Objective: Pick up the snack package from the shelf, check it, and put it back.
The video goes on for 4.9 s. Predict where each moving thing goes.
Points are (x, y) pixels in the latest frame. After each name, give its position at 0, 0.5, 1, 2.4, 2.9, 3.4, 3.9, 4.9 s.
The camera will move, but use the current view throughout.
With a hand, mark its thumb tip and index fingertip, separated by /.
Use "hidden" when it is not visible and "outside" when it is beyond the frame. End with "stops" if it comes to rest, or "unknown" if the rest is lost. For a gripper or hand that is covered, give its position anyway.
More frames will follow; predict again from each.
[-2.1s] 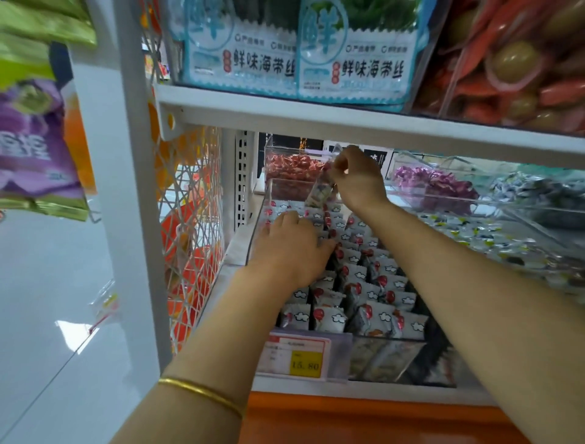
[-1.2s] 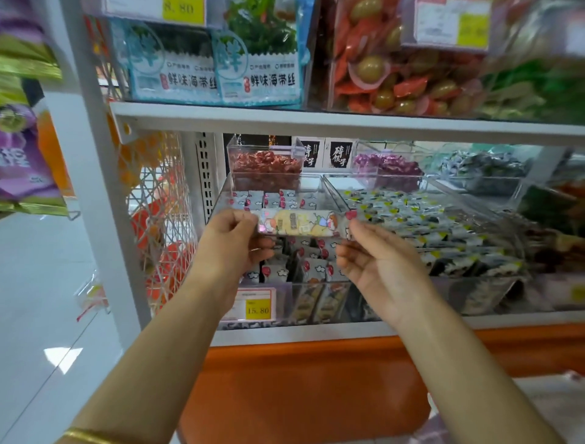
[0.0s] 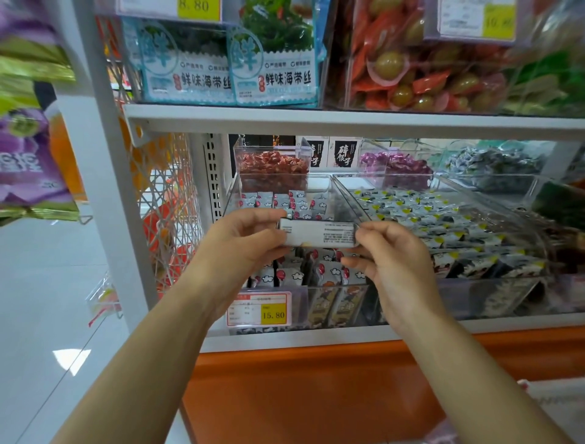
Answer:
small cartoon snack packet: (317, 233) (310, 233) (307, 226) (325, 235) (340, 191) (317, 166) (288, 167) (282, 196)
left hand: (283, 234)/(288, 217) (268, 222)/(284, 219) (267, 226)/(279, 219) (274, 223)/(286, 227) (279, 202)/(280, 187) (303, 204)/(287, 198) (301, 212)/(287, 203) (299, 216)/(285, 196)
right hand: (356, 231)/(351, 232) (350, 237)/(346, 235) (350, 232)/(348, 215) (363, 225)/(355, 234) (351, 196)/(359, 192) (317, 169)/(328, 165) (292, 166)/(295, 156) (309, 172)/(294, 173)

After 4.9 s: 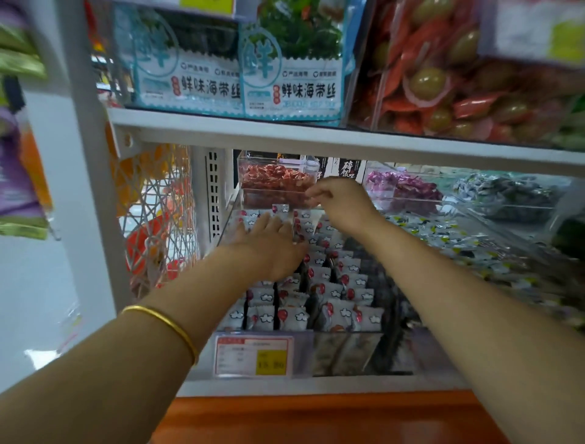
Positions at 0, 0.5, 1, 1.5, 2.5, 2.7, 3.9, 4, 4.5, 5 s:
small cartoon snack packet: (331, 333) (331, 333) (331, 333) (331, 333) (331, 333) (331, 333) (331, 333) (330, 326) (366, 258) (348, 260)
left hand: (306, 242)/(290, 217) (306, 300)/(301, 266) (310, 278)/(296, 245) (310, 276)/(296, 247) (307, 272)/(296, 248) (305, 273)/(294, 249) (315, 301)/(314, 262) (317, 299)/(314, 260) (337, 273)/(337, 254) (294, 239)/(303, 265)
right hand: (319, 194)/(303, 193) (347, 254)/(329, 249) (287, 209)/(279, 209) (284, 229)/(284, 230) (285, 210)/(272, 210) (284, 212)/(271, 212) (329, 295)/(331, 292) (328, 284)/(330, 289) (413, 228)/(410, 242) (400, 273)/(397, 268)

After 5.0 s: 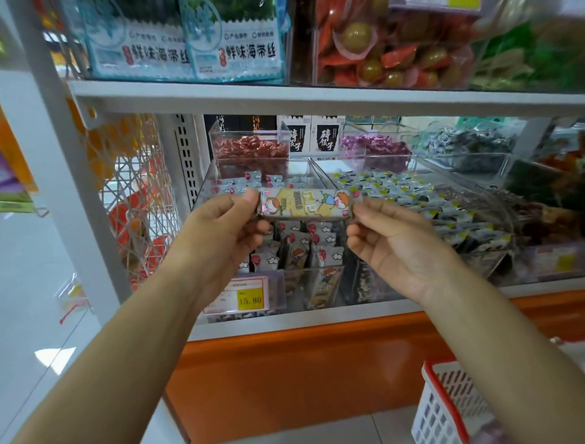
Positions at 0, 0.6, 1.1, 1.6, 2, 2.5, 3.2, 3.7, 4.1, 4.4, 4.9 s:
small cartoon snack packet: (304, 203) (300, 204) (306, 206) (301, 214) (286, 212) (308, 215) (322, 209) (288, 268) (291, 274) stops
left hand: (256, 190)/(264, 209) (253, 211)/(258, 217) (267, 216)/(266, 211) (263, 222)/(267, 202) (239, 207)/(253, 207) (266, 231)/(274, 204) (268, 218)/(275, 206) (264, 246)/(270, 218) (264, 240)/(270, 212) (263, 237)/(269, 210) (261, 223)/(260, 193)
right hand: (349, 210)/(345, 206) (338, 210)/(332, 195) (342, 203)/(338, 198) (341, 201)/(338, 204) (327, 209)/(321, 199) (347, 201)/(351, 198) (346, 189)/(349, 184) (268, 254)/(280, 240) (297, 234)/(275, 230) (295, 214)/(283, 211) (306, 187)/(310, 189)

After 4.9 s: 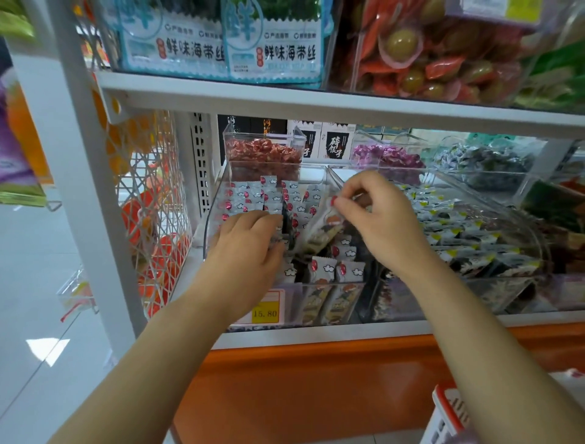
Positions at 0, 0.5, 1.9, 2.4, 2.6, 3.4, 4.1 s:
small cartoon snack packet: (322, 226) (318, 219) (320, 219) (317, 225) (311, 220) (322, 219) (363, 209)
left hand: (281, 233)/(282, 200) (279, 206)/(291, 210) (279, 220)/(289, 208) (273, 227)/(280, 213) (265, 222)/(277, 217) (281, 222)/(285, 207) (323, 248)/(315, 235)
right hand: (332, 197)/(338, 200) (357, 215)/(352, 211) (357, 214)/(358, 216) (360, 216)/(357, 217) (354, 221)/(349, 212) (359, 212)/(357, 196) (381, 198)/(385, 202)

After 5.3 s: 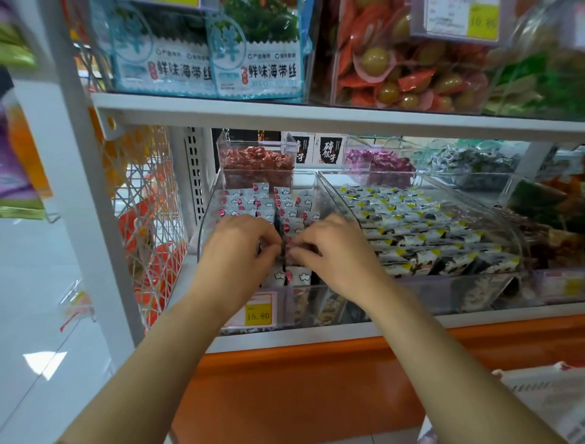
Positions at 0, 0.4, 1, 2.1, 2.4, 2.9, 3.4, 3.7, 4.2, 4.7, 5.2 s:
small cartoon snack packet: hidden hidden (296, 240) (300, 216) (306, 216) (311, 224) (310, 225) (308, 223) (334, 209) (352, 211) (309, 221)
left hand: (275, 240)/(281, 240) (255, 234)/(276, 223) (265, 230)/(280, 219) (255, 216)/(260, 228) (267, 229)/(262, 219) (279, 222)/(271, 227) (273, 236)/(274, 218) (269, 230)/(276, 221) (284, 202)/(287, 191) (316, 242)/(316, 223) (285, 245)/(293, 231)
right hand: (286, 243)/(286, 237) (311, 240)/(287, 232) (293, 236)/(292, 228) (339, 220)/(337, 209) (352, 217)/(347, 208) (341, 217)/(336, 212) (346, 214)/(340, 215) (346, 213)/(346, 214) (360, 202)/(363, 202) (368, 201)/(371, 209) (292, 224)/(305, 198)

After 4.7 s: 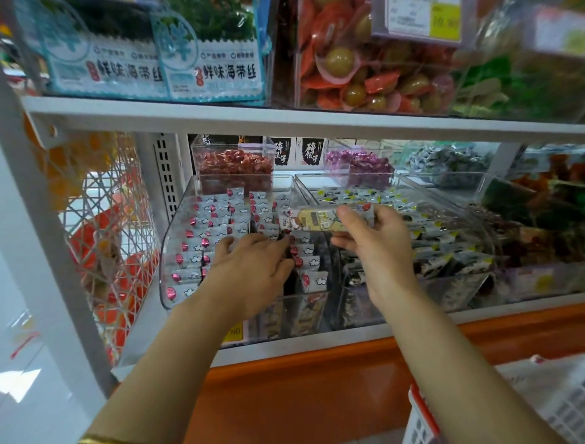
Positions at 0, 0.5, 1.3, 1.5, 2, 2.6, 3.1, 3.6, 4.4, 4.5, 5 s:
small cartoon snack packet: (324, 218) (282, 228) hidden hidden hidden hidden hidden hidden hidden hidden hidden
small cartoon snack packet: hidden hidden hidden (261, 223) (275, 212) (299, 220) (286, 220) (281, 225) (276, 222) (274, 217) (332, 207)
left hand: (289, 250)/(290, 230) (257, 255)/(264, 241) (223, 233)/(239, 222) (222, 235)/(238, 222) (225, 222)/(236, 206) (249, 216)/(259, 223) (242, 230)/(241, 219) (246, 224)/(246, 224) (230, 222)/(226, 228) (229, 218)/(229, 227) (280, 239)/(284, 231)
right hand: (340, 207)/(344, 215) (263, 233)/(277, 205) (283, 221)/(256, 218) (276, 214)/(258, 211) (296, 185)/(294, 190) (340, 215)/(333, 217) (327, 232)/(327, 223) (322, 228)/(322, 225) (320, 223)/(313, 214) (310, 222)/(309, 201) (353, 199)/(357, 215)

